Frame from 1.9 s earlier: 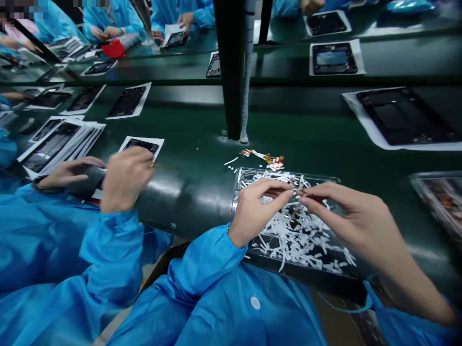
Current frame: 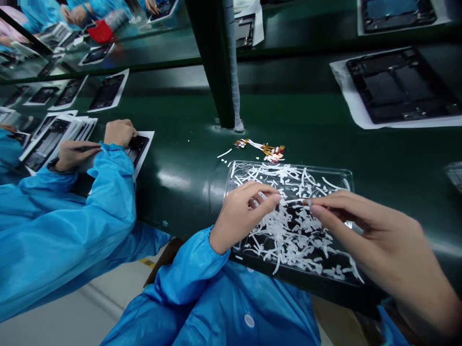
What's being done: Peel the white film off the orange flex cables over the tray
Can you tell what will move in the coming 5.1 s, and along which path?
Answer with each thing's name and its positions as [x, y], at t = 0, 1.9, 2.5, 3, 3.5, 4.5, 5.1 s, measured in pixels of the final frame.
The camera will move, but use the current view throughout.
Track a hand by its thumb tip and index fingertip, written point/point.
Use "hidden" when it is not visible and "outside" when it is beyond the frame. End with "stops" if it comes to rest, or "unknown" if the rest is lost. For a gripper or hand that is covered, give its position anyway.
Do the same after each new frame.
orange flex cable: [295, 201] [273, 180] [301, 203] [308, 206] [303, 202] [299, 203] [293, 196]
left hand: [283, 200]/[281, 198] [264, 177]/[269, 176] [280, 192]/[280, 194] [312, 219]/[309, 204] [300, 203]/[300, 200] [306, 200]/[297, 207] [296, 201]/[301, 209]
right hand: [312, 215]/[306, 213] [304, 209]/[300, 208] unknown

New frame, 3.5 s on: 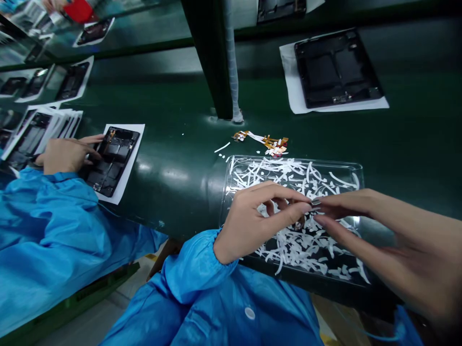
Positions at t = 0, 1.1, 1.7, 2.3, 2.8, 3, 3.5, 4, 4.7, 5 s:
orange flex cable: [312, 207] [307, 207] [301, 199] [295, 195] [299, 205] [231, 185] [168, 168] [168, 168] hidden hidden
orange flex cable: hidden hidden hidden hidden hidden hidden hidden [257, 139] [260, 140] [264, 133]
left hand: [310, 207]/[308, 203] [316, 204]/[305, 210] [305, 205]/[309, 213] [295, 204]/[300, 211] [292, 215]/[298, 217] [193, 178]/[201, 189] [154, 180]/[135, 170] [160, 179]/[158, 175] [165, 184]/[169, 179] [168, 184]/[173, 180]

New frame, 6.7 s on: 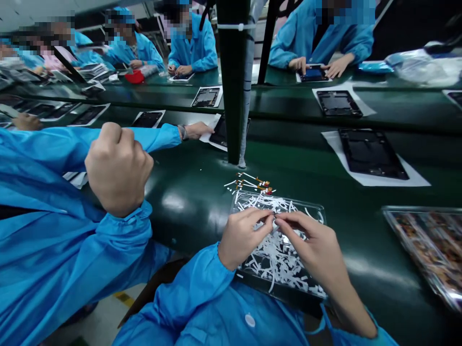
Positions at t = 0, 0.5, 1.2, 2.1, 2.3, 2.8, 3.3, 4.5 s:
orange flex cable: [274, 218] [275, 213] [292, 217] [288, 213] [292, 220] [292, 220] [290, 220] [293, 218]
left hand: [271, 218]/[276, 215] [270, 214]/[274, 215] [281, 217]/[291, 212] [288, 220]/[291, 214] [287, 219]/[289, 216] [286, 217]/[288, 217] [286, 216]/[289, 216] [281, 220]/[280, 219]
right hand: [279, 222]/[275, 220] [278, 220]/[275, 220] [298, 223]/[293, 223] [294, 217]/[289, 217] [294, 219]/[288, 216] [295, 221]/[289, 220] [295, 224]/[291, 225] [306, 226]/[302, 224]

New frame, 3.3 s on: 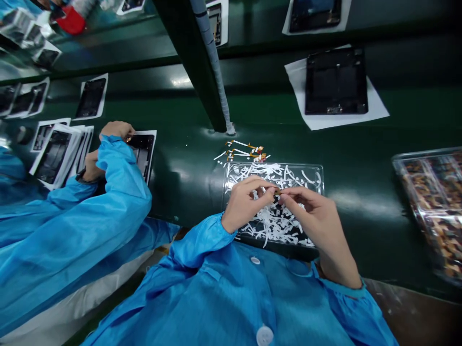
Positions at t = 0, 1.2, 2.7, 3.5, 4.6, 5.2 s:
orange flex cable: [277, 193] [282, 191] [276, 193] [269, 182] stops
left hand: [273, 190]/[277, 189] [268, 195]/[268, 192] [271, 197]/[273, 196] [274, 184]/[265, 194] [267, 181]/[270, 188] [267, 184]/[271, 183]
right hand: [282, 197]/[279, 196] [294, 198]/[291, 195] [281, 202]/[275, 185] [275, 193]/[275, 195] [277, 189]/[275, 191] [271, 188]/[271, 180]

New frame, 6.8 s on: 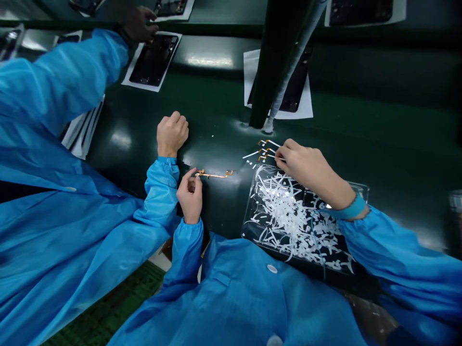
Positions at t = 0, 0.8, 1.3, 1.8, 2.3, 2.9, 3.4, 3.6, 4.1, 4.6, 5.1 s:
orange flex cable: [273, 155] [312, 181] [338, 200] [352, 196] [337, 201] [337, 191] [336, 197] [338, 199] [333, 198] [340, 199] [334, 200]
left hand: [199, 176]/[195, 169] [296, 196]/[287, 171] [333, 206]/[332, 182] [340, 204]/[342, 200] [331, 198]/[330, 194] [327, 205]/[329, 192] [322, 210]/[328, 210] [324, 203]/[329, 195] [319, 199]/[321, 199] [329, 202]/[329, 198] [300, 194]/[300, 197]
right hand: [277, 157]/[279, 158] [327, 189]/[321, 177] [335, 207]/[329, 199] [347, 206]/[345, 202] [338, 207]/[328, 200] [337, 206]/[330, 200] [339, 203]/[332, 201] [336, 205]/[327, 202] [331, 206]/[320, 201] [337, 203]/[328, 200] [335, 201]/[327, 199]

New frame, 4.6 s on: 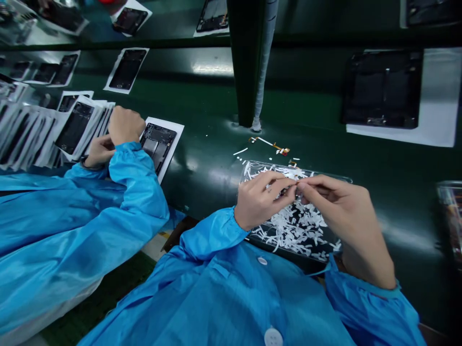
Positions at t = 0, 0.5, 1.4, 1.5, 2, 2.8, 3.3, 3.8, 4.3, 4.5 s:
orange flex cable: [297, 183] [296, 185] [307, 181] [310, 179] [303, 187] [327, 194] [316, 210] [316, 204] [311, 206] [311, 206]
left hand: [293, 187]/[293, 184] [273, 183]/[273, 186] [278, 171]/[279, 163] [296, 184]/[295, 175] [298, 187]/[300, 185] [316, 204]/[318, 199] [314, 207]/[311, 197] [314, 203]/[316, 188] [308, 191]/[308, 183] [308, 191]/[307, 183]
right hand: [298, 187]/[295, 187] [300, 186]/[297, 187] [304, 191]/[302, 186] [308, 192]/[306, 186] [305, 197]/[297, 191] [327, 202]/[317, 176] [319, 198]/[316, 193] [314, 200]/[313, 196] [310, 192]/[308, 190] [313, 193]/[309, 189]

